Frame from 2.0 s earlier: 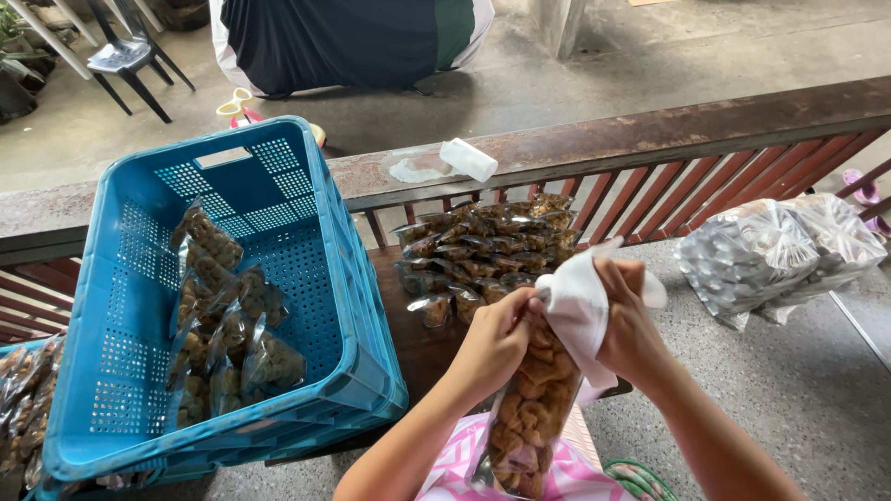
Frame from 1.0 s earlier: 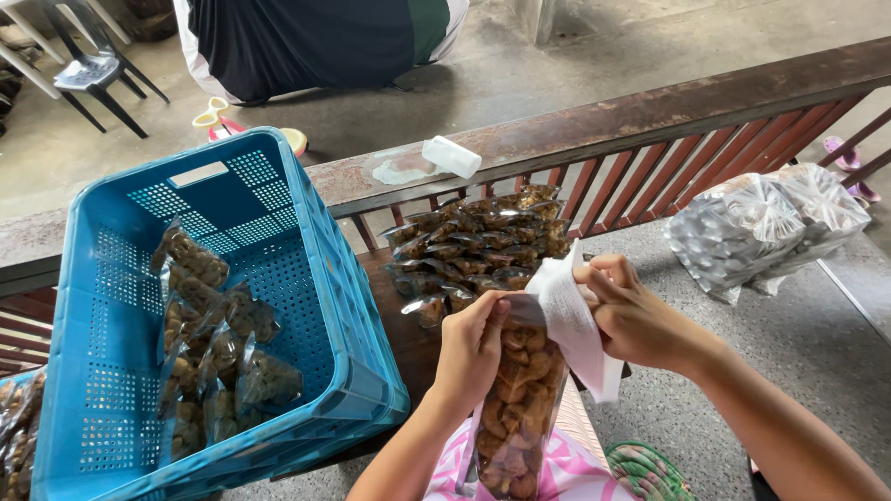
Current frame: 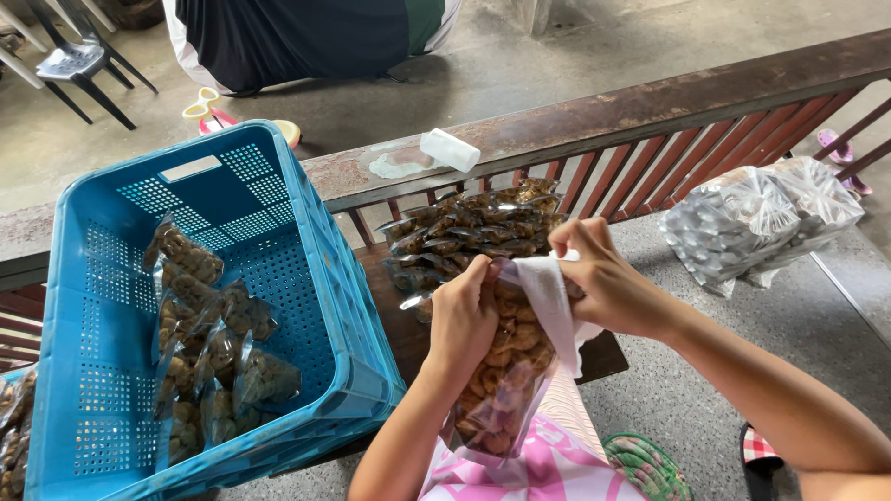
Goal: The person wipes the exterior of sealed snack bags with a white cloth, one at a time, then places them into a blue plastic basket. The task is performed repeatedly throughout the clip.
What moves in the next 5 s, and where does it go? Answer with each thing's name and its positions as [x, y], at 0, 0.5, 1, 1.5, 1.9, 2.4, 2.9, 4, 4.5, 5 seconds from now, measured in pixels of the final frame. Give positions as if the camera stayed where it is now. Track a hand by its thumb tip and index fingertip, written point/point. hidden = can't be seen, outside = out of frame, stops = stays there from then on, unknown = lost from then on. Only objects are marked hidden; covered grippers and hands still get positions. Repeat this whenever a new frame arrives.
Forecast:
white cloth: [554, 303] [565, 312] [546, 301] [537, 273] [509, 275] [505, 298] [509, 305] [498, 289] [521, 297] [530, 303]
sealed snack bag: [504, 369] [500, 311] [495, 293] [510, 307] [470, 260] [444, 247] [433, 247] [470, 248] [491, 254] [400, 229]
left hand: [488, 278]/[493, 271] [447, 227]/[456, 239] [515, 262]/[464, 227] [544, 322]/[525, 265] [475, 269]/[493, 265] [426, 246]/[434, 271] [378, 237]/[411, 236] [444, 244]/[453, 221] [455, 255]/[477, 225] [384, 201]/[382, 196]
right hand: [549, 323]/[551, 283] [528, 313]/[525, 283] [533, 304]/[543, 273] [509, 257]/[517, 227] [480, 297]/[493, 276] [471, 319]/[481, 284] [487, 325]/[493, 290] [484, 317]/[493, 280] [489, 307]/[493, 280] [489, 267]/[481, 245]

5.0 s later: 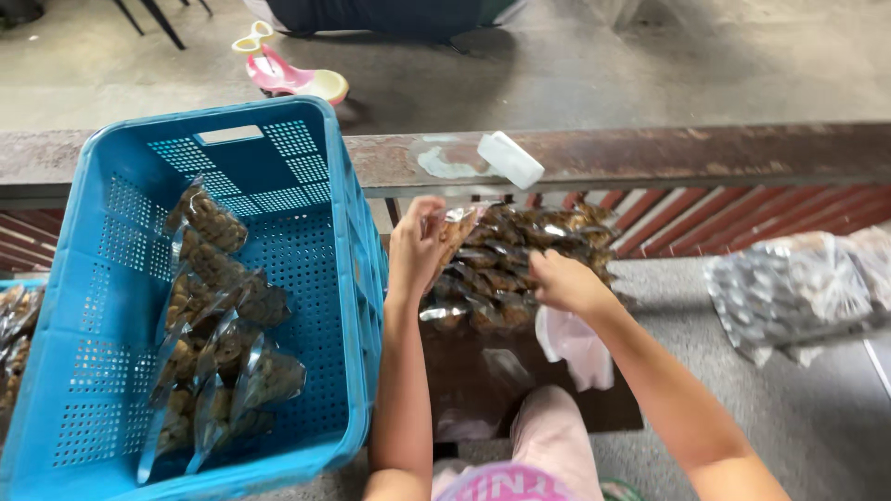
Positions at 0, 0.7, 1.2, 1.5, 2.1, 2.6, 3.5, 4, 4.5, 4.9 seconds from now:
white cloth: [574, 345] [478, 220] [488, 222] [480, 227] [562, 312] [502, 341] [560, 381] [565, 424] [615, 424] [613, 406]
sealed snack bag: [451, 239] [423, 194] [409, 230] stops
sealed snack bag: [207, 220] [207, 220] [207, 220] [207, 220] [207, 220] [207, 220] [130, 133] [436, 463] [491, 442] [500, 476]
left hand: [443, 211]/[440, 203] [397, 181]/[402, 165] [387, 227]/[390, 212] [414, 229]/[405, 221] [572, 259]/[573, 248] [271, 237]/[257, 236] [66, 99]/[63, 104] [492, 379]/[494, 367] [530, 358]/[519, 356] [534, 414]/[544, 383]
right hand: [536, 295]/[532, 268] [436, 181]/[432, 171] [422, 213]/[413, 205] [454, 230]/[453, 224] [589, 326]/[562, 308] [490, 367]/[471, 343] [500, 362]/[497, 329] [544, 413]/[553, 369] [576, 412]/[595, 369] [556, 415]/[562, 359]

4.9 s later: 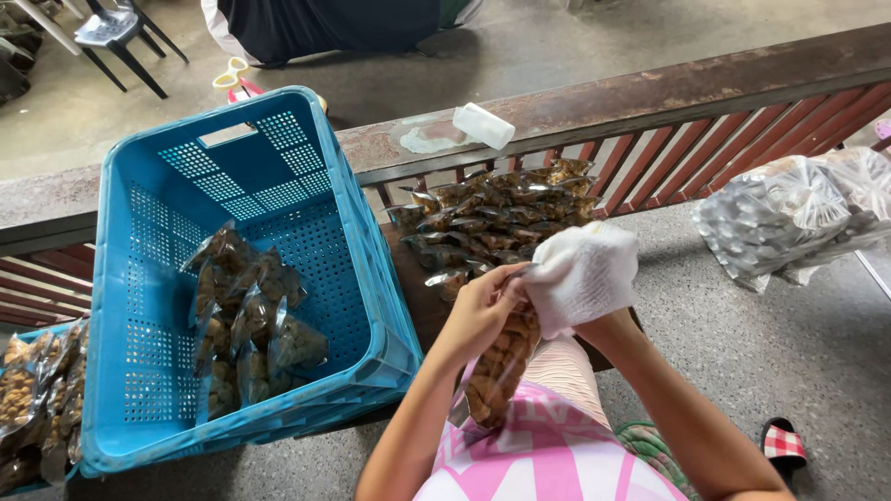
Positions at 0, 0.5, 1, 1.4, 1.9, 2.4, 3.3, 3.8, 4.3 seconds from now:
white cloth: [582, 276] [560, 274] [578, 286] [619, 279] [560, 269] [587, 284] [530, 268] [534, 265] [527, 286]
sealed snack bag: [501, 359] [499, 358] [508, 353] [515, 332] [505, 339] [490, 316] [498, 262] [484, 232] [449, 207]
left hand: [518, 288]/[523, 265] [503, 275]/[512, 266] [523, 274]/[531, 265] [510, 264]/[510, 263] [519, 278]/[525, 256] [479, 239]/[478, 238] [473, 265]/[531, 231] [474, 269]/[492, 228] [432, 231]/[456, 219]
right hand: [538, 292]/[536, 250] [540, 307]/[530, 265] [559, 309]/[549, 266] [591, 289]/[585, 245] [541, 290]/[528, 253] [559, 298]/[553, 260] [509, 296]/[512, 257] [501, 283]/[504, 259] [494, 290]/[493, 258]

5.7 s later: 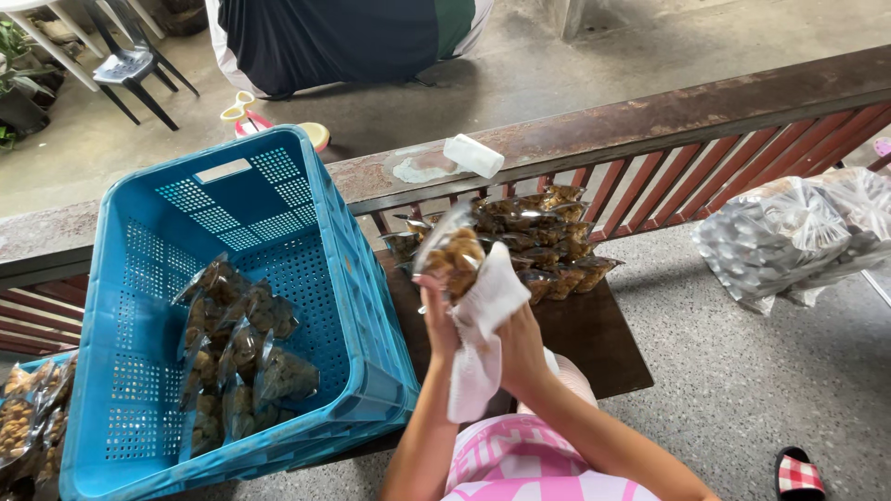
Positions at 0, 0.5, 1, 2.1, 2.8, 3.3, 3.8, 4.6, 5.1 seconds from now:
white cloth: [483, 320] [502, 308] [538, 371] [449, 242] [462, 259] [468, 260] [471, 264] [540, 334] [514, 384]
sealed snack bag: [452, 259] [468, 268] [435, 284] [397, 207] [396, 228] [391, 259] [395, 266] stops
left hand: [417, 279]/[443, 249] [454, 292]/[461, 262] [420, 264]/[417, 246] [385, 200]/[387, 187] [380, 221]/[375, 216] [379, 256]/[368, 249] [428, 267]/[434, 260] [528, 265]/[529, 257] [288, 220]/[265, 210]
right hand: [469, 329]/[471, 297] [482, 318]/[490, 295] [547, 346]/[542, 337] [416, 199]/[408, 188] [418, 220]/[408, 210] [403, 247]/[395, 236] [490, 263]/[477, 249] [588, 316]/[565, 293] [480, 373]/[477, 352]

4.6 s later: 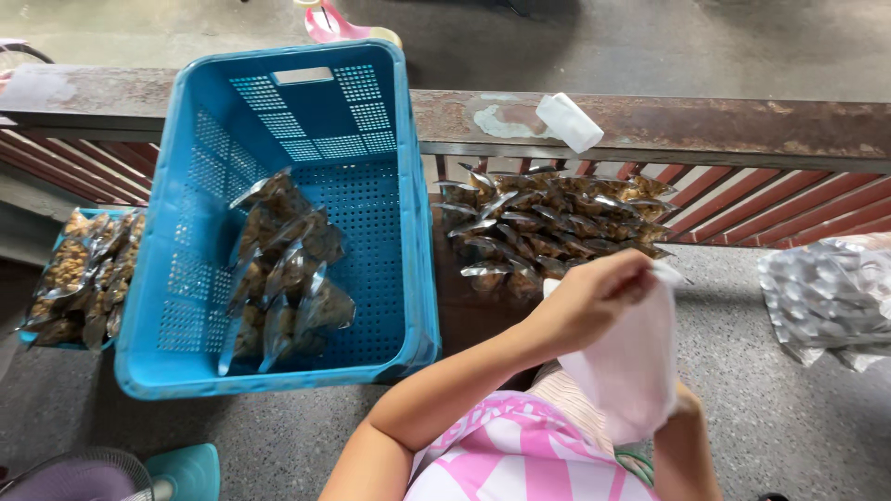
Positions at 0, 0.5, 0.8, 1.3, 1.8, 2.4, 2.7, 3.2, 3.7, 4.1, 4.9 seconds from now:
white cloth: [624, 348] [579, 387] [565, 381] [601, 384] [641, 387] [694, 412] [697, 406] [686, 369] [657, 346] [657, 325] [720, 365]
sealed snack bag: [315, 239] [315, 239] [318, 239] [305, 210] [341, 183] [573, 391] [564, 393] [575, 414] [563, 407] [566, 404] [571, 405]
left hand: [651, 281]/[650, 271] [393, 150]/[370, 131] [323, 218]/[306, 203] [283, 175]/[270, 178] [269, 168]/[258, 163] [623, 313]/[611, 304] [607, 322]/[597, 305] [602, 349]/[622, 324] [588, 322]/[602, 308] [594, 314]/[599, 304] [589, 323]/[596, 321]
right hand: [675, 342]/[657, 310] [546, 365]/[547, 343] [537, 372]/[541, 352] [548, 375]/[563, 354] [616, 355]/[638, 321] [686, 418]/[675, 354] [671, 403]/[664, 350] [617, 352]/[627, 320] [602, 358]/[612, 308] [605, 354]/[621, 301] [658, 378]/[654, 338]

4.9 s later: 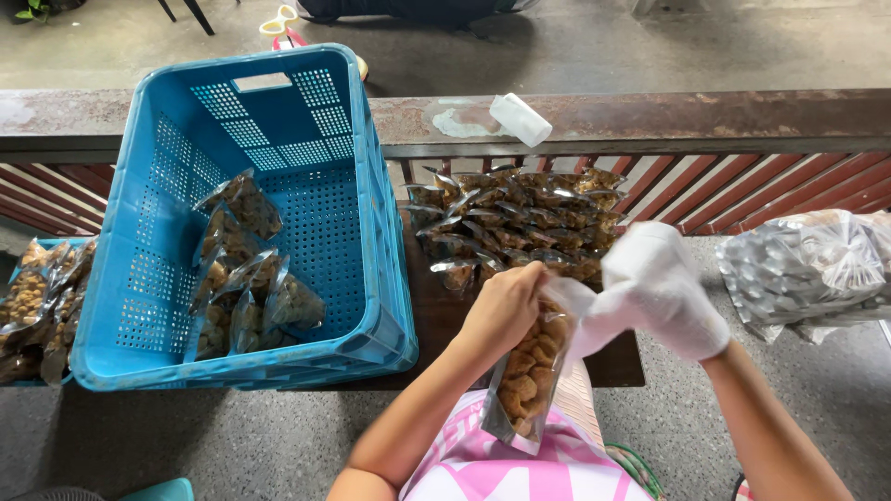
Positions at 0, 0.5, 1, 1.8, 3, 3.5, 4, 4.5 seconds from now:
white cloth: [651, 292] [608, 293] [632, 326] [588, 341] [594, 301] [591, 306] [592, 344] [560, 331]
sealed snack bag: [533, 362] [534, 367] [527, 355] [564, 288] [561, 265] [550, 268] [531, 256] [522, 260]
left hand: [540, 280]/[546, 277] [545, 280]/[554, 270] [528, 264]/[525, 265] [571, 280]/[540, 249] [587, 282]/[555, 236] [569, 270]/[549, 249] [475, 215]/[505, 212] [503, 245]/[499, 231]
right hand: [602, 316]/[593, 277] [556, 300]/[544, 272] [594, 308]/[587, 288] [586, 283]/[567, 264] [550, 263]/[562, 239] [550, 265]/[541, 257] [536, 324]/[554, 282] [530, 291]/[542, 287]

